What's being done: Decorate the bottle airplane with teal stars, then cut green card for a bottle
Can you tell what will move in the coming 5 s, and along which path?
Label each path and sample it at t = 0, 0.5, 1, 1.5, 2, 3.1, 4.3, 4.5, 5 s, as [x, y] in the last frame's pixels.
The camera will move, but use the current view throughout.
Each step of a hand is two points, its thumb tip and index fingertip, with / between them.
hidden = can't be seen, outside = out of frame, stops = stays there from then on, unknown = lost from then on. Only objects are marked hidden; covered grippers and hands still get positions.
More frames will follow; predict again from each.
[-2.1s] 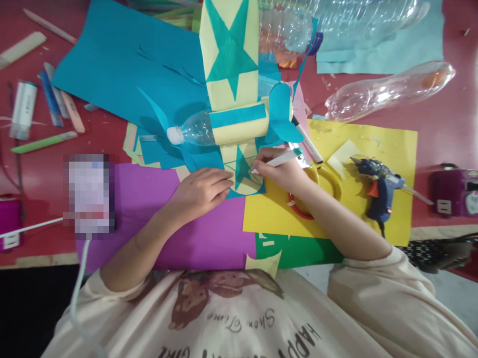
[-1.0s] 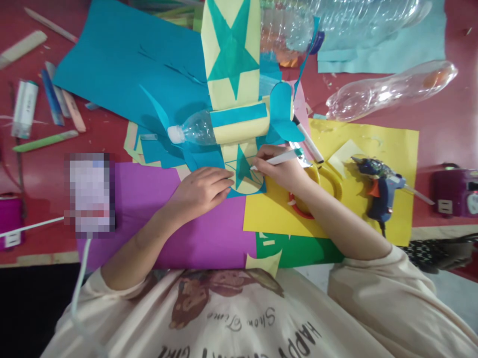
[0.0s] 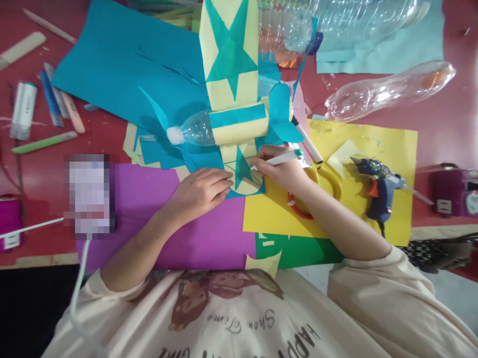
right hand: [251, 160]/[261, 169] [253, 170]/[266, 175] [255, 163]/[267, 170] [255, 173]/[266, 176] [256, 164]/[266, 170] [256, 174]/[268, 177] [257, 174]/[269, 177] [257, 174]/[268, 177] [254, 157]/[258, 163]

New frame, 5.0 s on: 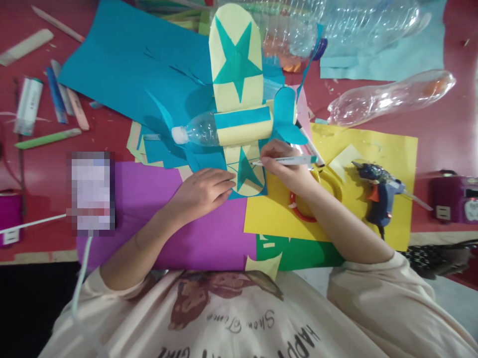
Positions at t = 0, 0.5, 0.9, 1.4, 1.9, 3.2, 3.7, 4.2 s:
white marker with teal end: [285, 161] [256, 170] [254, 170] [257, 170] [256, 169] [260, 170] stops
right hand: [257, 158]/[260, 165] [243, 175]/[241, 170] [242, 175]/[240, 171] [244, 174]/[242, 172] [245, 173]/[242, 172] [247, 171]/[244, 171] [246, 174]/[245, 174] [246, 175]/[247, 175]

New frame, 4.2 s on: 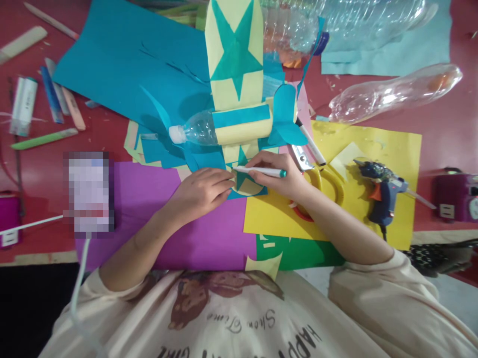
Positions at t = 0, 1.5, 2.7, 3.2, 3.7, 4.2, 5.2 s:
white marker with teal end: [261, 170] [263, 170] [264, 170] [264, 167] [265, 168] [266, 169] [277, 154]
right hand: [245, 174]/[246, 175] [247, 172]/[251, 176] [249, 172]/[252, 176] [248, 166]/[252, 171] [250, 169]/[253, 172] [253, 170]/[256, 174] [264, 151]/[258, 155]

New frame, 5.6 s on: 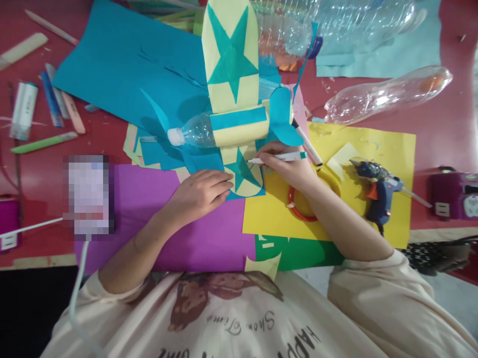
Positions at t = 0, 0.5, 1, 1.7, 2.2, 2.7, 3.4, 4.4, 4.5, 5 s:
right hand: [256, 155]/[259, 163] [258, 160]/[262, 167] [257, 154]/[260, 163] [261, 153]/[262, 163] [263, 156]/[266, 165] [259, 155]/[262, 163] [260, 154]/[261, 162] [265, 155]/[265, 164] [266, 152]/[268, 162] [263, 154]/[267, 163]

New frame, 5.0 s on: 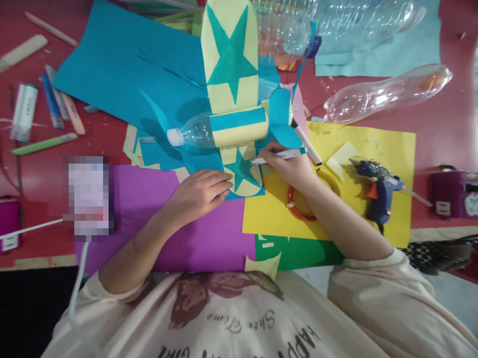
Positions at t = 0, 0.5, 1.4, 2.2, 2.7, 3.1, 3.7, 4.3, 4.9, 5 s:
left hand: [227, 189]/[233, 188] [227, 189]/[233, 187] [228, 189]/[232, 188] [227, 189]/[233, 187] [227, 189]/[233, 187] [226, 188]/[232, 188] [228, 189]/[232, 188] [226, 189]/[232, 187] [153, 142]/[150, 135] [157, 147]/[154, 146]
right hand: [262, 154]/[266, 163] [262, 150]/[266, 161] [267, 150]/[267, 159] [266, 150]/[268, 160] [268, 150]/[274, 160] [270, 149]/[277, 159] [269, 149]/[274, 159] [262, 160]/[265, 171] [255, 159]/[254, 159] [255, 159]/[253, 156]

